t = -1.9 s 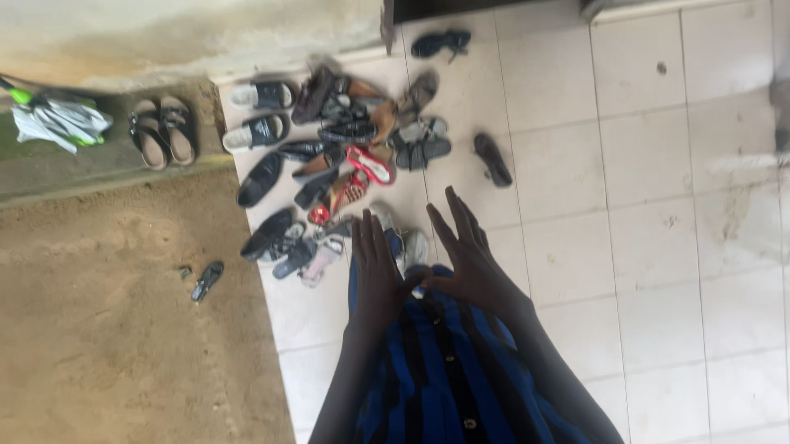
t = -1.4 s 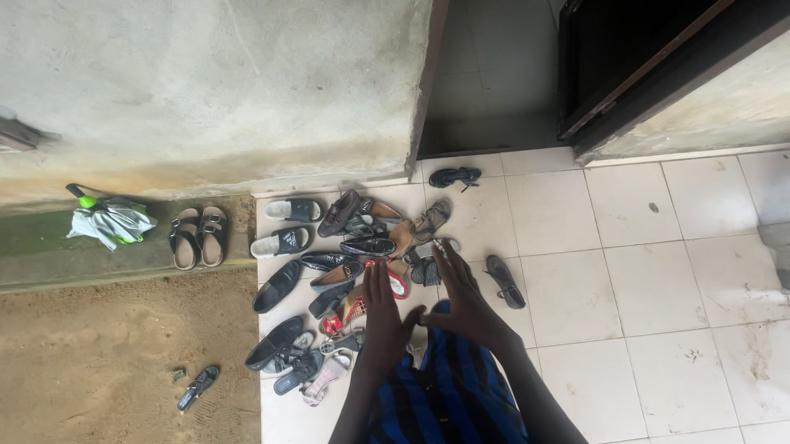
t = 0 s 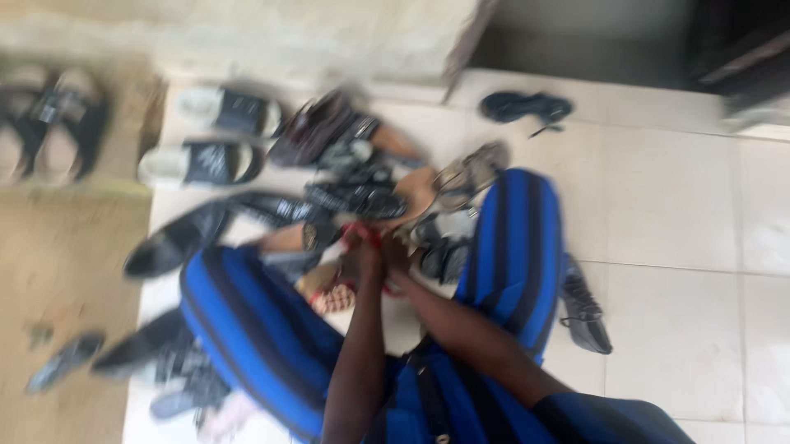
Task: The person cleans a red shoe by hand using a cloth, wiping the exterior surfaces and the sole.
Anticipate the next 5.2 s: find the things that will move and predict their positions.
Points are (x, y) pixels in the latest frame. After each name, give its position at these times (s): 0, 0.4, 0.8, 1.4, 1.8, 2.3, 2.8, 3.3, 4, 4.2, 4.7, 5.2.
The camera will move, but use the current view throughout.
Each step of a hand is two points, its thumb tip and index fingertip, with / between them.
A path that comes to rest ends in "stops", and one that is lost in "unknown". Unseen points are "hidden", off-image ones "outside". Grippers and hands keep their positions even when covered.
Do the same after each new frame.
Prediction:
red flat shoe with bow: (368, 247) (360, 259) (379, 271) (393, 291) (361, 319) outside hidden hidden hidden hidden hidden hidden
left hand: (365, 227)/(364, 243) (364, 232)/(362, 241) (379, 235)/(380, 243) (387, 260)/(393, 243) (376, 296)/(357, 256) outside outside unknown
right hand: (361, 225)/(376, 209) (385, 244)/(385, 253) (387, 258)/(387, 253) (401, 284)/(395, 281) (381, 313)/(375, 282) outside outside outside outside outside outside outside

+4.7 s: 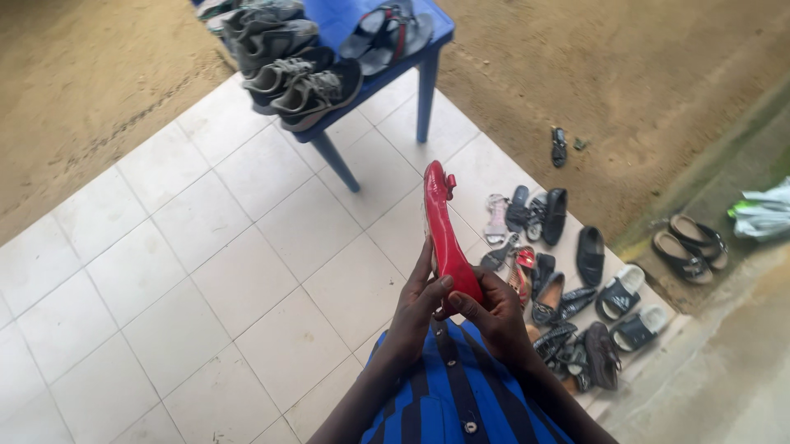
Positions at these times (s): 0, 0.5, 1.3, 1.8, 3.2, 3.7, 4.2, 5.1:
red flat shoe with bow: (444, 237) (308, 258) (220, 201) (171, 146) outside outside outside outside
left hand: (446, 280)/(430, 234) (307, 308)/(304, 257) (224, 231)/(231, 219) (182, 172)/(207, 163) outside outside outside outside
right hand: (459, 297)/(450, 280) (320, 325)/(318, 294) (243, 260)/(241, 246) (195, 209)/(211, 203) outside outside outside outside

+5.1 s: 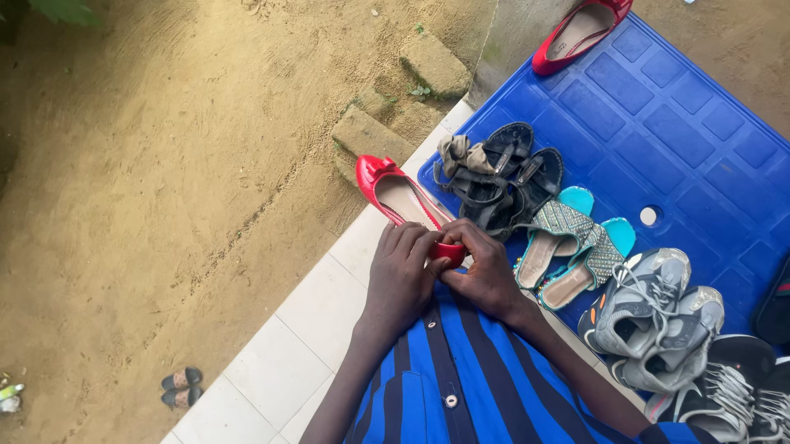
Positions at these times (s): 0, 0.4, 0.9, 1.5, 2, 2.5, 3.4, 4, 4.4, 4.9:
red flat shoe with bow: (406, 207) (392, 174) (394, 130) (416, 99) (478, 147) (478, 148) (454, 155) (508, 133) (517, 121) (528, 121)
beige cleaning cloth: (462, 157) (462, 157) (451, 167) (480, 216) (451, 239) (431, 232) (470, 240) (445, 238) (450, 212) (448, 215)
left hand: (447, 261)/(438, 230) (443, 193)/(423, 188) (395, 157)/(385, 134) (383, 147)/(405, 119) (425, 207)/(450, 180) (427, 216)/(454, 186) (413, 220)/(444, 177) (436, 201)/(469, 133) (440, 201)/(477, 160) (433, 196)/(470, 166)
right hand: (440, 268)/(447, 243) (429, 208)/(452, 150) (432, 162)/(440, 134) (493, 178)/(487, 166) (436, 197)/(464, 199) (424, 197)/(430, 194) (483, 193)/(489, 187) (437, 191)/(451, 188) (445, 181)/(460, 180) (423, 181)/(437, 180)

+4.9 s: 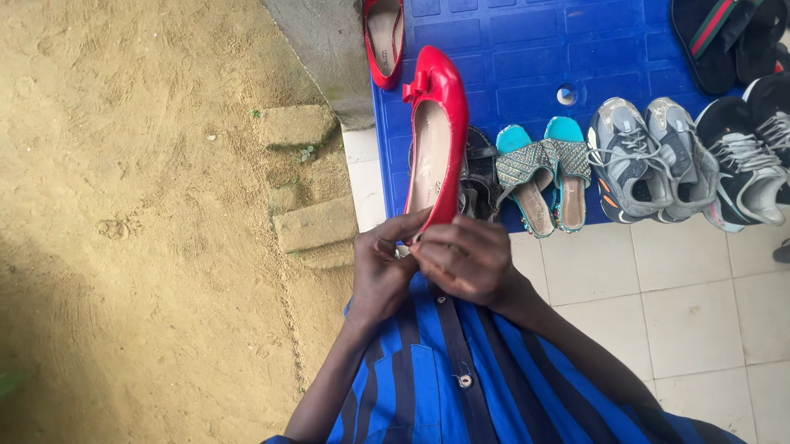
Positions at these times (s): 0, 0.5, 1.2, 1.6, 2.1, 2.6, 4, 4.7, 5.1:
red flat shoe with bow: (436, 143) (446, 186) (459, 191) (470, 184) (452, 171) (447, 189) (444, 198) (453, 175) (453, 190)
beige cleaning cloth: (439, 239) (439, 242) (463, 226) (449, 243) (470, 229) (467, 219) (468, 230) (444, 227) (463, 221)
left hand: (428, 250)/(431, 207) (415, 257)/(416, 209) (434, 263)/(427, 221) (454, 256)/(437, 231) (441, 253)/(442, 229) (444, 260)/(439, 225) (434, 251)/(438, 206) (444, 255)/(444, 203) (439, 258)/(430, 227)
right hand: (417, 254)/(427, 246) (425, 250)/(433, 230) (445, 213)/(456, 194) (433, 244)/(438, 230) (455, 226)/(461, 205) (447, 210)/(462, 187) (435, 291)/(459, 225) (468, 240)/(454, 222) (440, 239)/(441, 219)

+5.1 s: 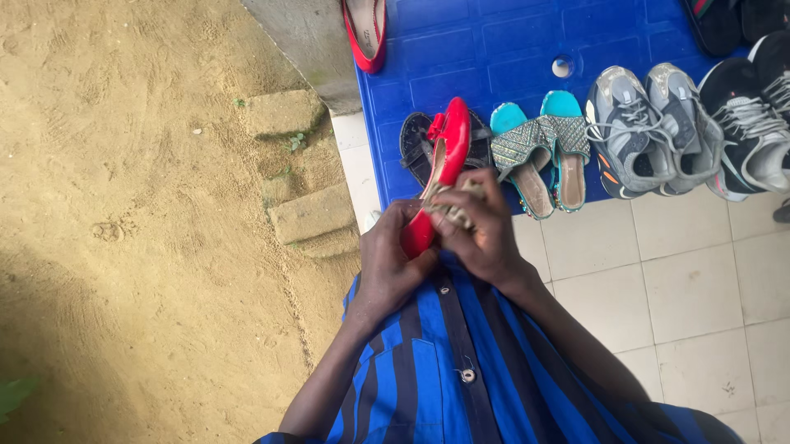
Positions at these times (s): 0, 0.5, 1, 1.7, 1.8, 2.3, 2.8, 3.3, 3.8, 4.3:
red flat shoe with bow: (441, 175) (416, 168) (412, 171) (436, 174) (435, 170) (426, 176) (419, 178) (411, 183) (404, 178) (417, 167)
beige cleaning cloth: (453, 207) (435, 216) (440, 222) (454, 216) (449, 223) (456, 207) (459, 203) (443, 229) (450, 201) (449, 220)
left hand: (432, 248)/(420, 216) (428, 238)/(404, 212) (421, 253)/(403, 182) (436, 256)/(440, 211) (441, 253)/(436, 198) (440, 248)/(436, 206) (442, 250)/(429, 191) (391, 184)/(410, 190) (402, 181)/(412, 196) (409, 185)/(420, 188)
right hand: (432, 229)/(431, 208) (416, 240)/(411, 226) (430, 220)/(434, 185) (441, 223)/(437, 188) (438, 221)/(435, 195) (439, 207)/(433, 191) (440, 203)/(431, 189) (431, 234)/(427, 217) (433, 210)/(432, 194) (428, 238)/(425, 224)

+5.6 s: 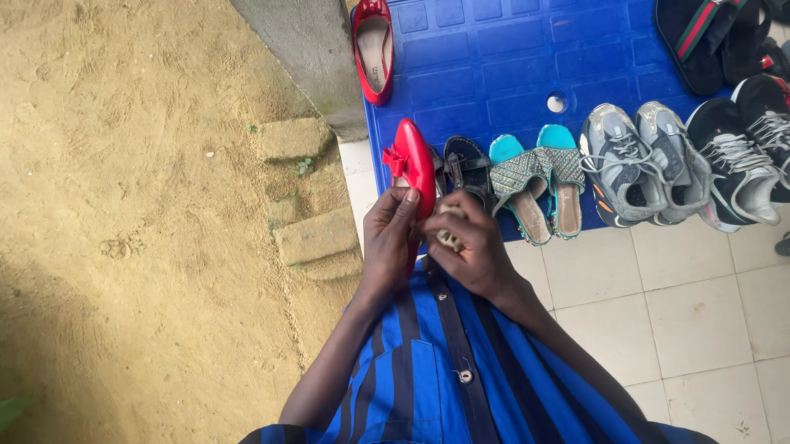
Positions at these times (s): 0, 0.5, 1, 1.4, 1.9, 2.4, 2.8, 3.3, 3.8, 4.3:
red flat shoe with bow: (416, 190) (421, 189) (411, 194) (409, 193) (403, 197) (418, 198) (436, 203) (435, 207) (417, 226) (424, 238)
beige cleaning cloth: (449, 228) (463, 208) (458, 224) (456, 224) (464, 228) (503, 215) (528, 194) (543, 197) (525, 233) (513, 265)
left hand: (414, 190)/(424, 198) (419, 200)/(424, 197) (416, 208)/(420, 199) (401, 207)/(410, 197) (421, 208)/(430, 202) (447, 204)/(433, 199) (463, 202)/(451, 198) (488, 222)/(477, 212) (481, 245)/(471, 225) (480, 260)/(480, 242)
right hand: (429, 233)/(431, 222) (436, 216)/(439, 202) (431, 225)/(433, 212) (430, 230)/(432, 218) (446, 212)/(452, 202) (469, 215)/(475, 205) (503, 200)/(510, 188) (529, 191)/(538, 180) (502, 225)/(515, 218) (497, 260)/(504, 252)

